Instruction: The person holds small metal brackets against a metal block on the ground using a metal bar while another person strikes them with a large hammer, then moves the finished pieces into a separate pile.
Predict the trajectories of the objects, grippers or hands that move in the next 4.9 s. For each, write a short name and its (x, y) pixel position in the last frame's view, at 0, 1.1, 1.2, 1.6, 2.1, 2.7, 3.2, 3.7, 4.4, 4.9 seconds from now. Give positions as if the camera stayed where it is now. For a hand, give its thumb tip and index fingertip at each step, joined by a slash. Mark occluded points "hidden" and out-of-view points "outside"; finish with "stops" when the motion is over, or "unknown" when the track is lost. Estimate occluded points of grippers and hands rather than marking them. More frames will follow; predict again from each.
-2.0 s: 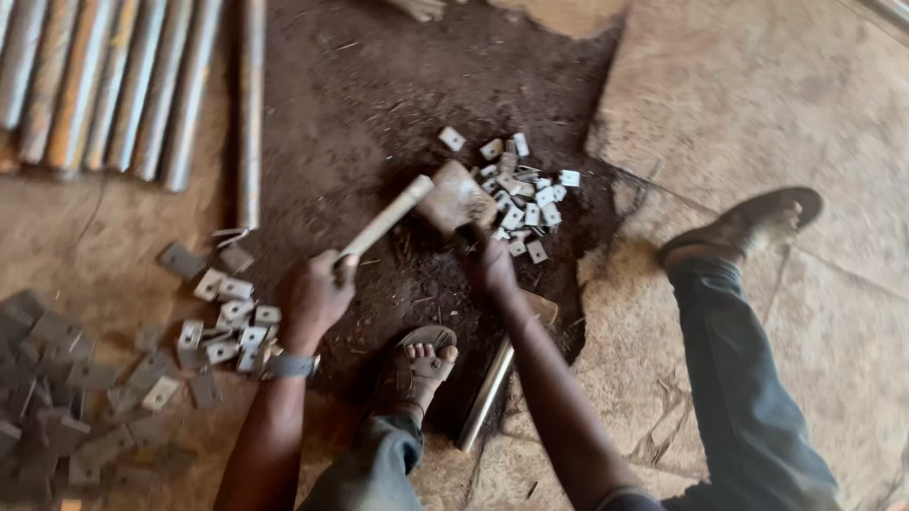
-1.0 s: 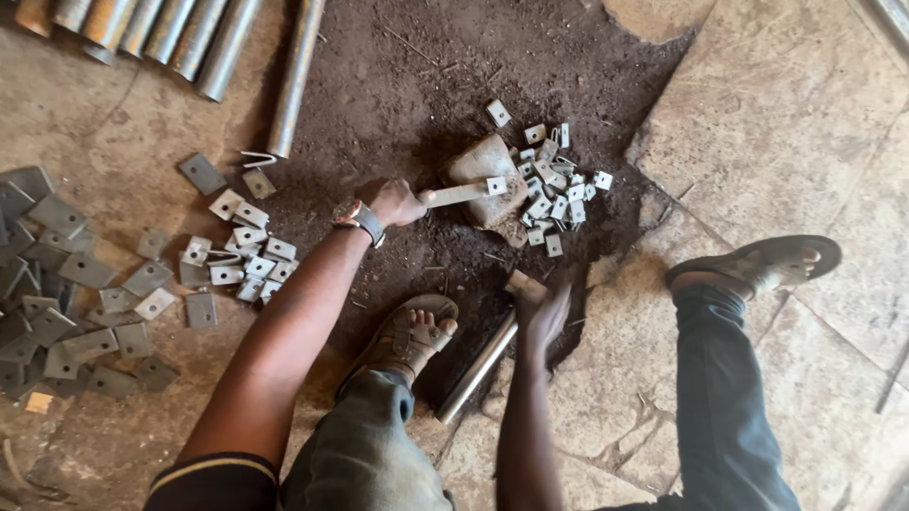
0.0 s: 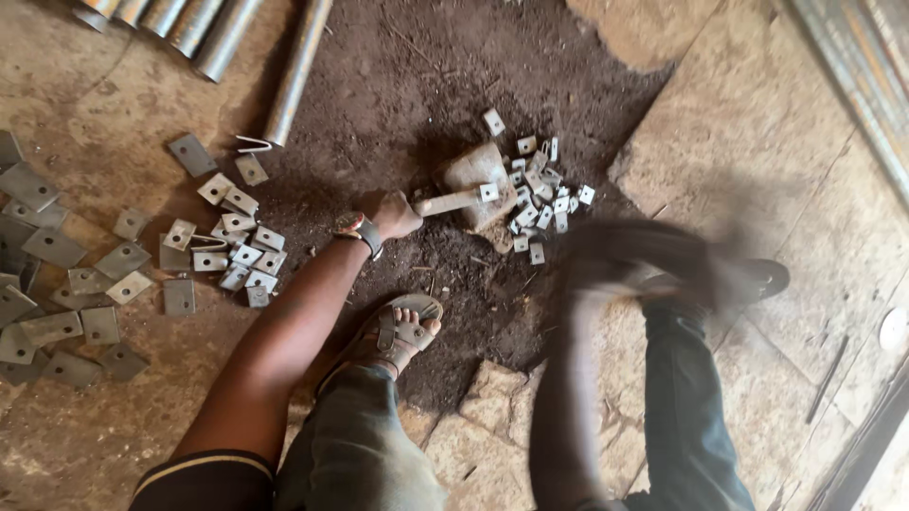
flat metal bar: (452, 202) (506, 203) (498, 209) (493, 165) (413, 183) (449, 197) stops
metal-handled hammer: (668, 258) (465, 362) (467, 346) (467, 346) (467, 346) (467, 346) (476, 351) (686, 296) (677, 211) (484, 330)
small folded metal bracket: (489, 192) (557, 202) hidden hidden hidden hidden hidden hidden hidden hidden
small folded metal bracket: (268, 238) (268, 238) (268, 238) (268, 238) (491, 198) (492, 189) stops
left hand: (416, 214)/(407, 221) (466, 215)/(474, 190) (465, 223)/(469, 205) (443, 191)/(435, 197) (373, 199)/(357, 210) (420, 197)/(389, 214) (418, 197)/(394, 218) (419, 201)/(395, 219) (421, 200)/(398, 219) (423, 216)/(407, 221)
right hand: (586, 212)/(623, 201) (477, 309)/(511, 302) (475, 300)/(510, 292) (303, 257)/(304, 242) (486, 202)/(492, 188) (487, 188)/(483, 180) (470, 328)/(489, 335) (622, 292)/(637, 272) (614, 215)/(657, 202) (480, 305)/(509, 299)

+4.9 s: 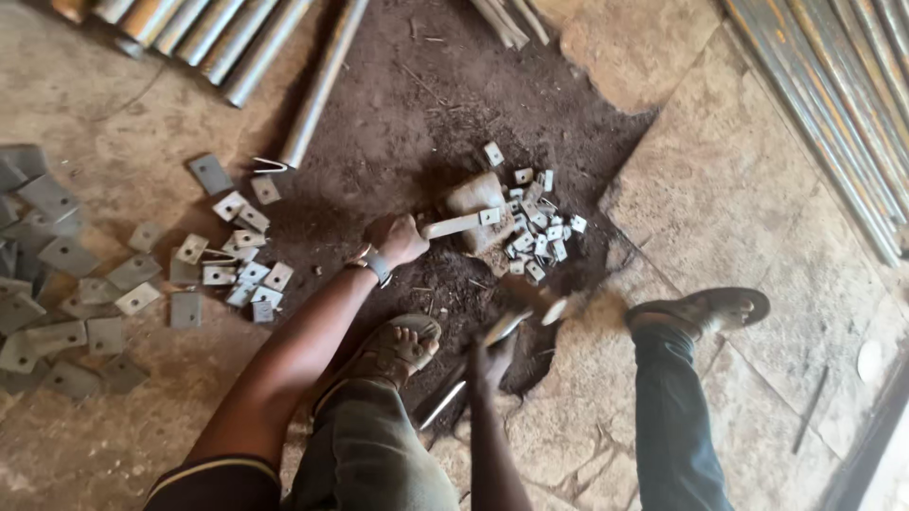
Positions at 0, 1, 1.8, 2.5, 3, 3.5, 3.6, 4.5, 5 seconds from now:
flat metal bar: (456, 224) (316, 95) (445, 228) (450, 224) (453, 226) (454, 225) (454, 227) (499, 220) (273, 109)
metal-handled hammer: (486, 348) (473, 364) (473, 364) (483, 373) (758, 306) (626, 252) (702, 247) (471, 381) (475, 362)
small folded metal bracket: (278, 277) hidden (485, 220) (486, 217) (489, 217) (489, 218) (489, 217) hidden hidden
left hand: (426, 240)/(410, 244) (289, 167)/(286, 180) (417, 229)/(390, 245) (416, 233)/(405, 239) (416, 243)/(404, 243) (419, 245)/(405, 247) (417, 244)/(402, 249) (461, 231)/(450, 231) (257, 187)/(266, 201)
right hand: (478, 327)/(506, 322) (286, 282)/(275, 260) (486, 223)/(481, 210) (478, 355)/(471, 360) (791, 315)/(778, 310) (593, 259)/(627, 247) (636, 247)/(677, 238) (462, 332)/(487, 321) (269, 248)/(278, 225)

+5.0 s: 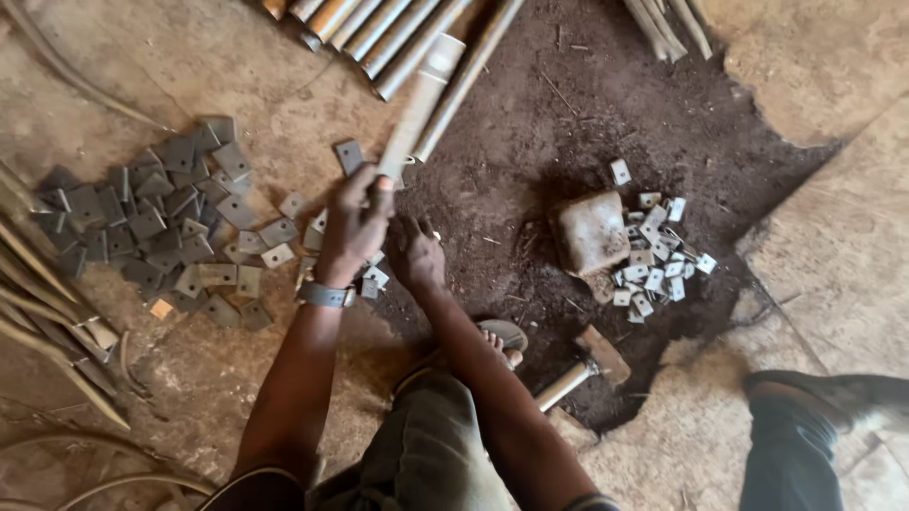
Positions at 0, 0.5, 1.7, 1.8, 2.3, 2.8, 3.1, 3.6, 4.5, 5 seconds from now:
flat metal bar: (419, 109) (435, 117) (559, 234) (559, 236) (563, 240) (564, 240) (565, 241) (567, 240) (516, 131) (447, 115)
metal-handled hammer: (568, 380) (568, 380) (568, 380) (568, 380) (597, 399) (741, 322) (721, 312) (604, 339) (568, 396) (568, 396)
small folded metal bracket: (372, 255) (372, 255) (372, 255) (372, 255) (372, 255) (372, 255) (372, 255) (372, 255) (412, 263) (434, 267)
left hand: (392, 179)/(396, 193) (399, 179)/(396, 184) (530, 236)/(515, 244) (525, 242)/(513, 248) (524, 244)/(508, 250) (526, 254)/(508, 260) (530, 250)/(518, 238) (532, 255)/(517, 253) (474, 184)/(466, 192) (406, 171)/(399, 186)
right hand: (388, 233)/(398, 214) (396, 224)/(404, 208) (623, 272)/(648, 249) (629, 324)/(661, 318) (587, 366)/(593, 359) (701, 270)/(728, 271) (683, 298)/(709, 288) (577, 328)/(603, 319) (437, 283)/(440, 270) (415, 257)/(420, 252)

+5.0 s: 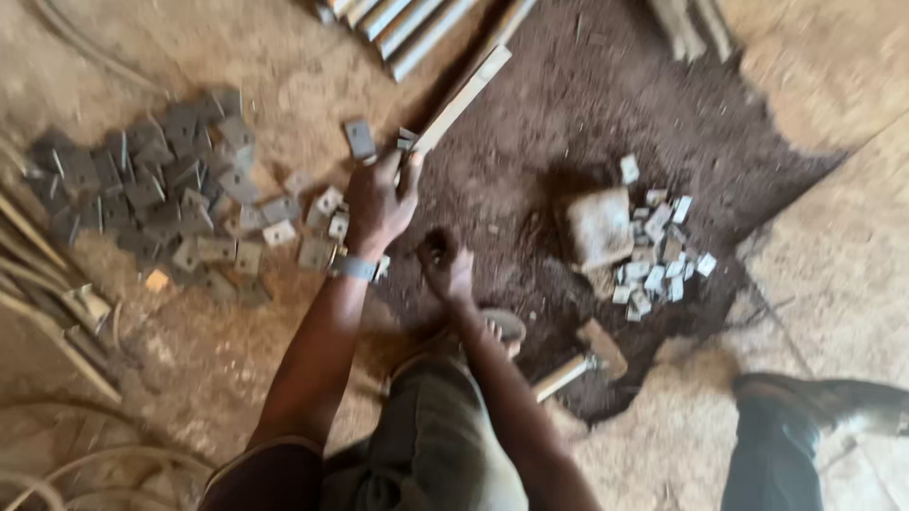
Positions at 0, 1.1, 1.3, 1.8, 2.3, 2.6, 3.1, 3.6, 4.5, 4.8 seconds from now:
flat metal bar: (462, 99) (557, 234) (562, 233) (563, 234) (563, 236) (565, 238) (561, 238) (573, 238) (610, 235) (544, 112)
metal-handled hammer: (568, 372) (568, 372) (568, 372) (546, 391) (767, 398) outside outside (569, 377) stops
small folded metal bracket: (436, 253) (611, 235) (607, 236) (599, 233) (600, 234) (602, 235) (599, 235) (611, 237) hidden hidden
small folded metal bracket: hidden (372, 261) (372, 261) (372, 261) (372, 261) (372, 261) (372, 261) (372, 261) (372, 261) (392, 268)
left hand: (417, 154)/(408, 169) (520, 235)/(501, 248) (532, 228)/(508, 239) (533, 229)/(511, 235) (533, 231)/(510, 245) (533, 235)/(507, 249) (531, 239)/(505, 253) (538, 243)/(522, 247) (569, 252)/(570, 233) (499, 169)/(493, 179)
right hand: (417, 242)/(423, 238) (600, 232)/(605, 223) (597, 228)/(598, 219) (539, 371)/(555, 383) (704, 389)/(750, 366) (868, 385)/(858, 335) (787, 326)/(856, 323) (551, 351)/(586, 364) (528, 310)/(546, 301) (400, 283)/(405, 274)

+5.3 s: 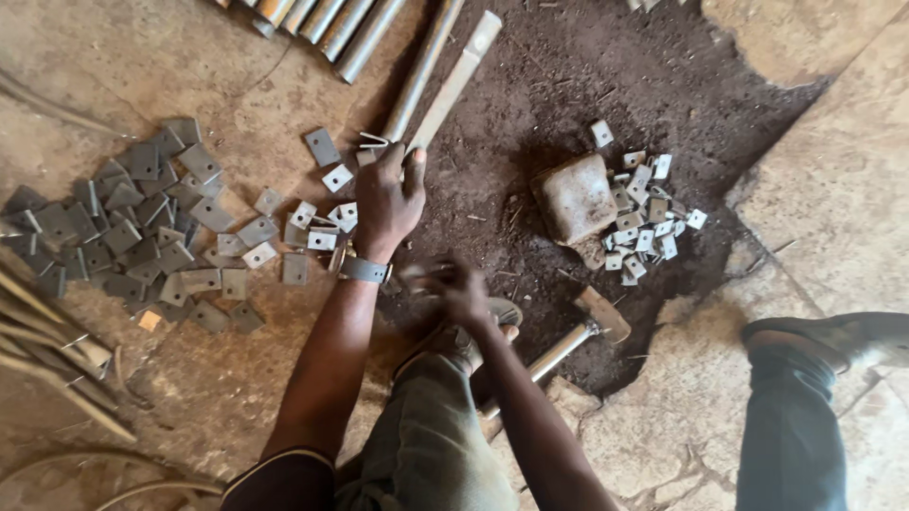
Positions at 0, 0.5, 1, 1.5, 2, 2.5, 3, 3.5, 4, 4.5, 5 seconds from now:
flat metal bar: (453, 85) (527, 216) (542, 208) (541, 210) (542, 213) (545, 212) (543, 213) (598, 212) (471, 83) (499, 165) (539, 215)
metal-handled hammer: (558, 352) (558, 352) (558, 352) (556, 359) (839, 350) (657, 269) (606, 290) (557, 372) stops
small folded metal bracket: (415, 277) (585, 210) (583, 208) (579, 205) (580, 205) (579, 205) (578, 204) hidden hidden hidden hidden
left hand: (419, 149)/(412, 166) (488, 228)/(474, 239) (516, 207)/(488, 221) (512, 211)/(490, 226) (508, 221)/(484, 235) (515, 224)/(496, 234) (514, 224)/(503, 230) (560, 232)/(558, 219) (434, 143)/(426, 162) (460, 195)/(445, 206) (504, 223)/(488, 239)
right hand: (429, 281)/(434, 267) (592, 214)/(592, 194) (569, 201)/(570, 192) (549, 341)/(569, 349) (769, 348)/(799, 315) (621, 268)/(638, 263) (582, 271)/(619, 258) (572, 316)/(600, 312) (385, 306)/(390, 284) (563, 219)/(565, 216) (583, 204)/(586, 191)

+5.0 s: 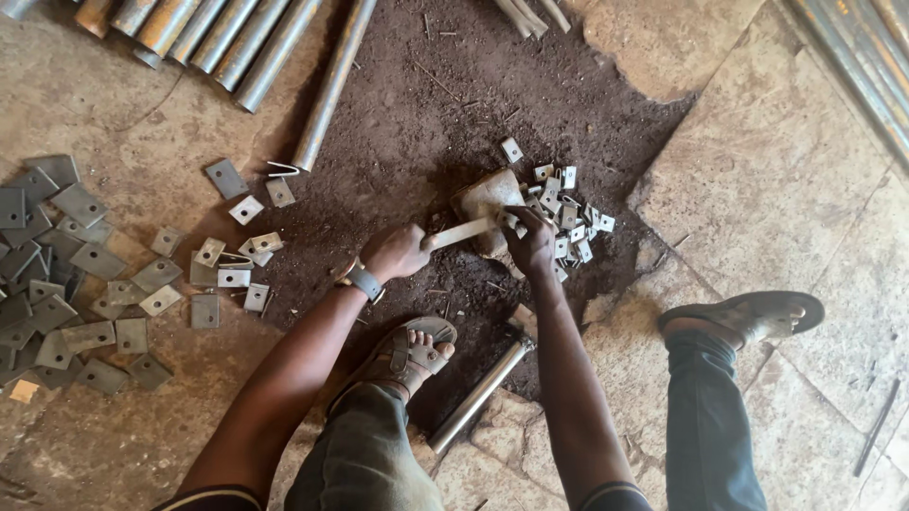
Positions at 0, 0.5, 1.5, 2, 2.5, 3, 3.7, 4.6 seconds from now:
flat metal bar: (462, 231) (468, 224) (474, 230) (474, 229) (476, 228) (523, 198) (342, 137) (469, 222)
metal-handled hammer: (491, 380) (491, 380) (801, 318) (679, 256) (514, 342) (494, 376) stops
small folded metal bracket: hidden hidden hidden hidden hidden hidden (400, 253) (501, 217)
left hand: (428, 242)/(415, 259) (437, 230)/(428, 238) (439, 247)/(424, 260) (440, 247)/(426, 256) (445, 245)/(433, 256) (475, 233)/(465, 228) (310, 194)/(305, 199) (442, 224)/(429, 238)
right hand: (501, 217)/(502, 205) (534, 254)/(550, 242) (767, 273)/(815, 258) (642, 245)/(650, 237) (498, 326)/(528, 319) (452, 316)/(468, 298) (384, 255)/(389, 230) (520, 227)/(523, 206)

